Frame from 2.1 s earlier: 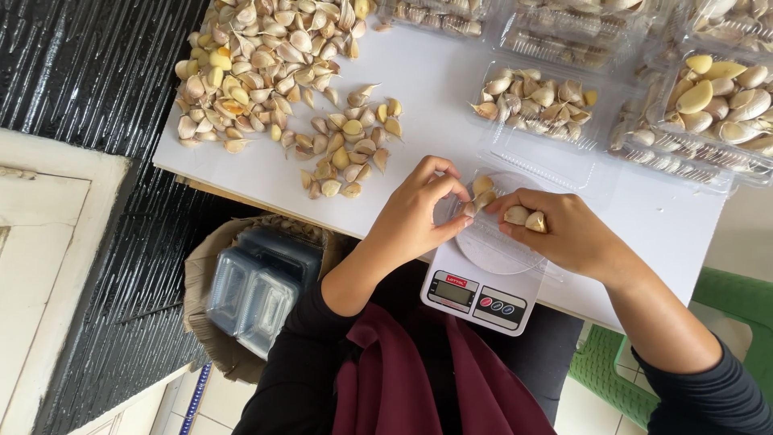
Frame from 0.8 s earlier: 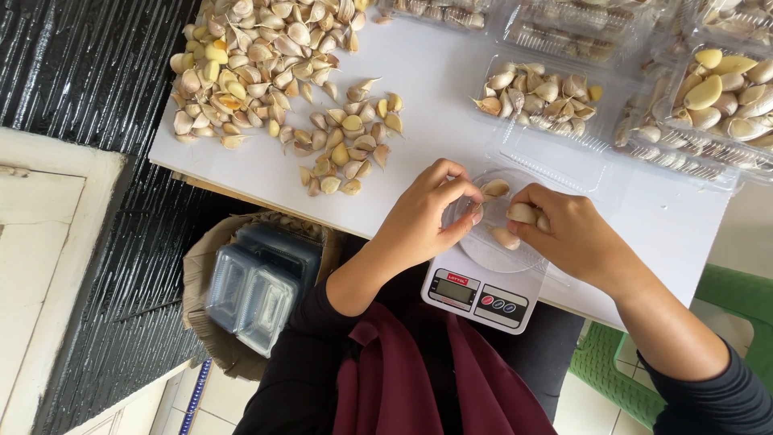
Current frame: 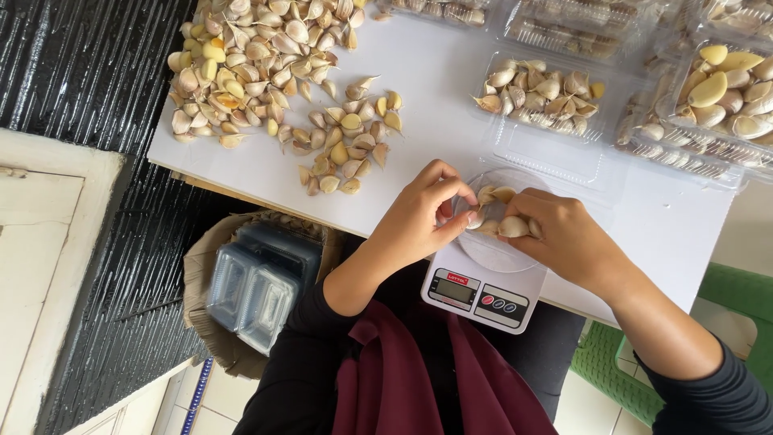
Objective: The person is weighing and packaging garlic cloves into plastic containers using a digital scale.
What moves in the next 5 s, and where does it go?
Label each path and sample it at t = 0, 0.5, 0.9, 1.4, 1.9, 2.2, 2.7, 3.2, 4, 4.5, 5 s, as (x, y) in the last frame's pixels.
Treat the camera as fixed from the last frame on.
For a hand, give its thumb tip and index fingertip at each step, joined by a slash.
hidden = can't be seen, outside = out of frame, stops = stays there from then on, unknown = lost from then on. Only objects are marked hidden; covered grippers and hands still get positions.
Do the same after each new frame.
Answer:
handful of large garlic cloves: (517, 225) (520, 218) (535, 219) (549, 217) (533, 214) (524, 211) (524, 209) (553, 209) (544, 214) (541, 220) (529, 220)
left hand: (470, 213)/(472, 202) (471, 216)/(474, 203) (476, 227)/(480, 211) (483, 226)/(487, 208) (505, 224)/(500, 206) (511, 219)/(514, 195) (513, 221)/(501, 210) (496, 226)/(504, 217) (485, 221)/(491, 214) (494, 233)/(499, 214) (486, 226)/(500, 204)
right hand: (506, 232)/(510, 222) (508, 226)/(511, 208) (516, 225)/(517, 217) (529, 231)/(523, 212) (524, 233)/(506, 196) (521, 226)/(502, 179) (515, 222)/(497, 178) (544, 214)/(528, 187) (536, 219)/(521, 198) (534, 228)/(517, 205) (520, 229)/(506, 204)

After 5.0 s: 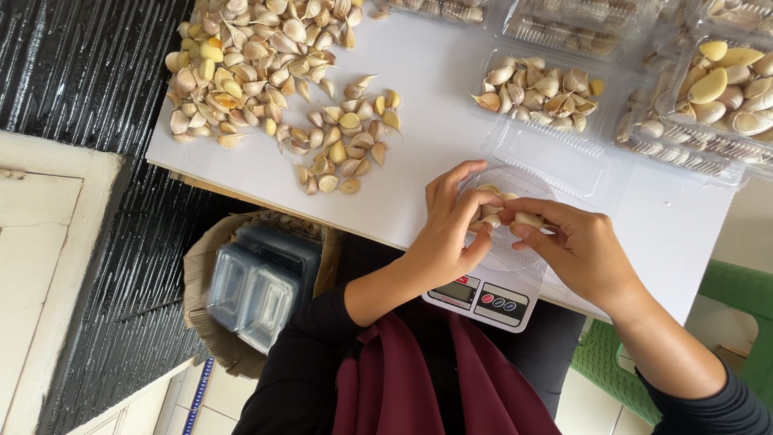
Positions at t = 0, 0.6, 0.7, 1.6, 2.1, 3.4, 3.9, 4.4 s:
handful of large garlic cloves: (528, 220) (539, 214) (541, 213) (540, 209) (550, 199) (494, 208) (488, 207) (487, 206)
left hand: (484, 226)/(498, 203) (479, 212)/(490, 198) (477, 209)/(488, 197) (478, 218)/(487, 204) (486, 216)/(500, 201) (481, 216)/(486, 197) (497, 219)/(495, 188) (496, 215)/(487, 175)
right hand: (519, 228)/(505, 203) (531, 225)/(519, 203) (532, 222)/(536, 206) (520, 206)/(519, 202) (530, 218)/(534, 198) (510, 202)/(514, 202) (505, 209)/(503, 196) (507, 209)/(495, 191)

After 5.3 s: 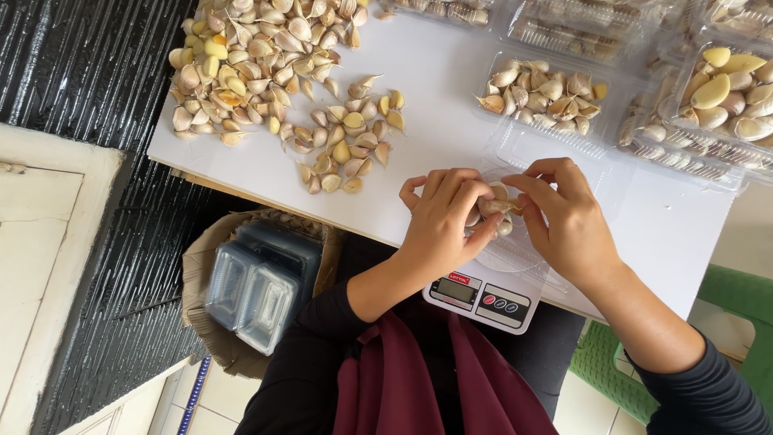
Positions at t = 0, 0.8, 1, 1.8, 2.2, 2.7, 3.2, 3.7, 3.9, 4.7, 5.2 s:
handful of small garlic cloves: (342, 138) (342, 138) (342, 138) (342, 138) (342, 138) (342, 138) (323, 133) (326, 137) (323, 137) (327, 140) (337, 133)
left hand: (497, 215)/(490, 199) (490, 224)/(491, 188) (476, 210)/(483, 188) (477, 210)/(478, 199) (375, 179)/(359, 155) (297, 168)/(278, 133) (247, 173)/(252, 133) (233, 182)/(235, 146) (236, 179)/(239, 145) (252, 169)/(259, 138) (253, 169)/(258, 137)
right hand: (527, 190)/(512, 183) (513, 206)/(516, 204) (505, 206)/(505, 202) (493, 209)/(496, 200) (424, 210)/(420, 173) (362, 179)/(345, 130) (299, 192)/(286, 114) (296, 171)/(285, 137) (295, 169)/(285, 134) (302, 153)/(302, 142) (322, 149)/(313, 144)

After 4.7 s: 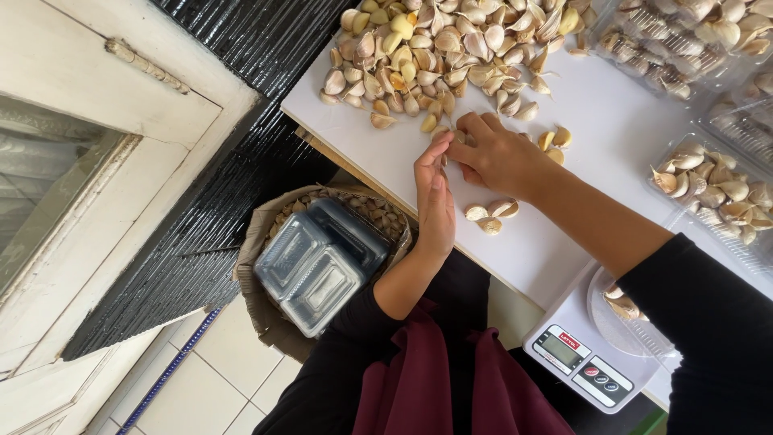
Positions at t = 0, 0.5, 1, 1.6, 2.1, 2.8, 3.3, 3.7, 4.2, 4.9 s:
handful of small garlic cloves: (472, 155) (478, 149) (534, 119) (684, 238) (741, 306) (744, 327) (685, 328) (688, 327) (706, 332) (708, 306)
left hand: (437, 174)/(448, 143) (441, 176)/(452, 143) (454, 184)/(461, 147) (624, 284)/(634, 247) (724, 356)/(726, 316) (671, 332)/(679, 336) (664, 334)/(658, 330) (648, 333)/(671, 327) (665, 336)/(670, 336) (703, 348)/(703, 320)
right hand: (457, 164)/(457, 152) (467, 163)/(461, 155) (505, 136)/(508, 123) (692, 250)/(717, 251) (751, 320)/outside (753, 341)/outside (669, 343)/(678, 338) (671, 341)/(682, 337) (691, 343)/(703, 340) (696, 319)/(711, 318)

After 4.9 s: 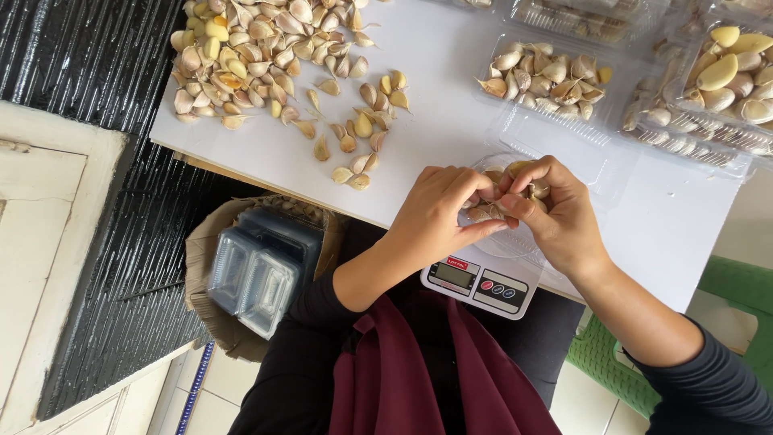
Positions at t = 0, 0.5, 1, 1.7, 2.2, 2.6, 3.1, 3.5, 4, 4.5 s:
handful of small garlic cloves: (529, 185) (529, 184) (568, 211) (551, 206) (534, 195) (533, 196) (569, 206) (555, 207) (544, 198) (575, 207)
left hand: (506, 222)/(491, 197) (494, 213)/(482, 194) (508, 223)/(499, 221) (494, 200)/(501, 187) (497, 208)/(510, 192) (500, 208)/(507, 196) (513, 217)/(518, 209) (509, 215)/(522, 207) (504, 215)/(515, 194) (508, 213)/(522, 198)
right hand: (502, 199)/(514, 193) (502, 196)/(516, 191) (534, 222)/(544, 207) (534, 212)/(531, 201) (530, 204)/(522, 203) (529, 202)/(516, 205) (559, 213)/(545, 214) (551, 211)/(537, 198) (546, 204)/(530, 193) (558, 204)/(547, 186)

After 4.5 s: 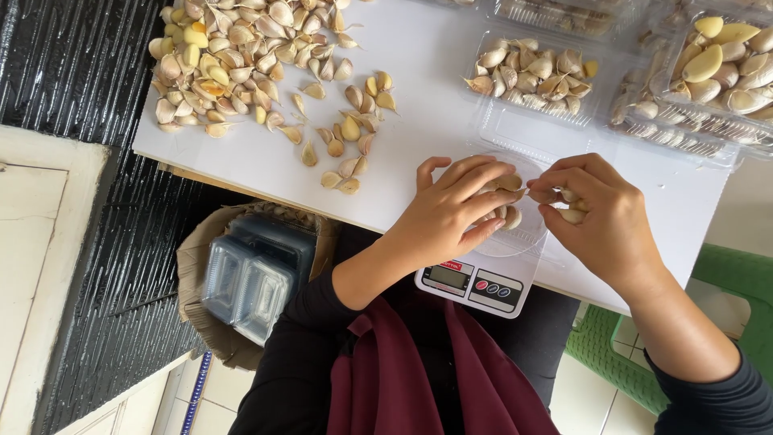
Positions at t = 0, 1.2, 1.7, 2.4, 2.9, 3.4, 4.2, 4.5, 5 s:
handful of small garlic cloves: (564, 205) (547, 209) (558, 210) (542, 214) (534, 234) (533, 234) (545, 232) (562, 217) (550, 215)
left hand: (498, 214)/(511, 199) (493, 213)/(510, 199) (495, 217)/(511, 201) (491, 225)/(491, 218) (485, 225)/(484, 216) (490, 239)/(486, 218) (483, 221)/(485, 217) (496, 240)/(506, 224) (500, 233)/(506, 228)
right hand: (547, 203)/(536, 185) (524, 203)/(547, 207) (532, 211)/(540, 203) (529, 213)/(515, 195) (505, 230)/(501, 213) (501, 233)/(506, 225) (522, 232)/(520, 230) (541, 239)/(537, 209) (531, 231)/(520, 200)

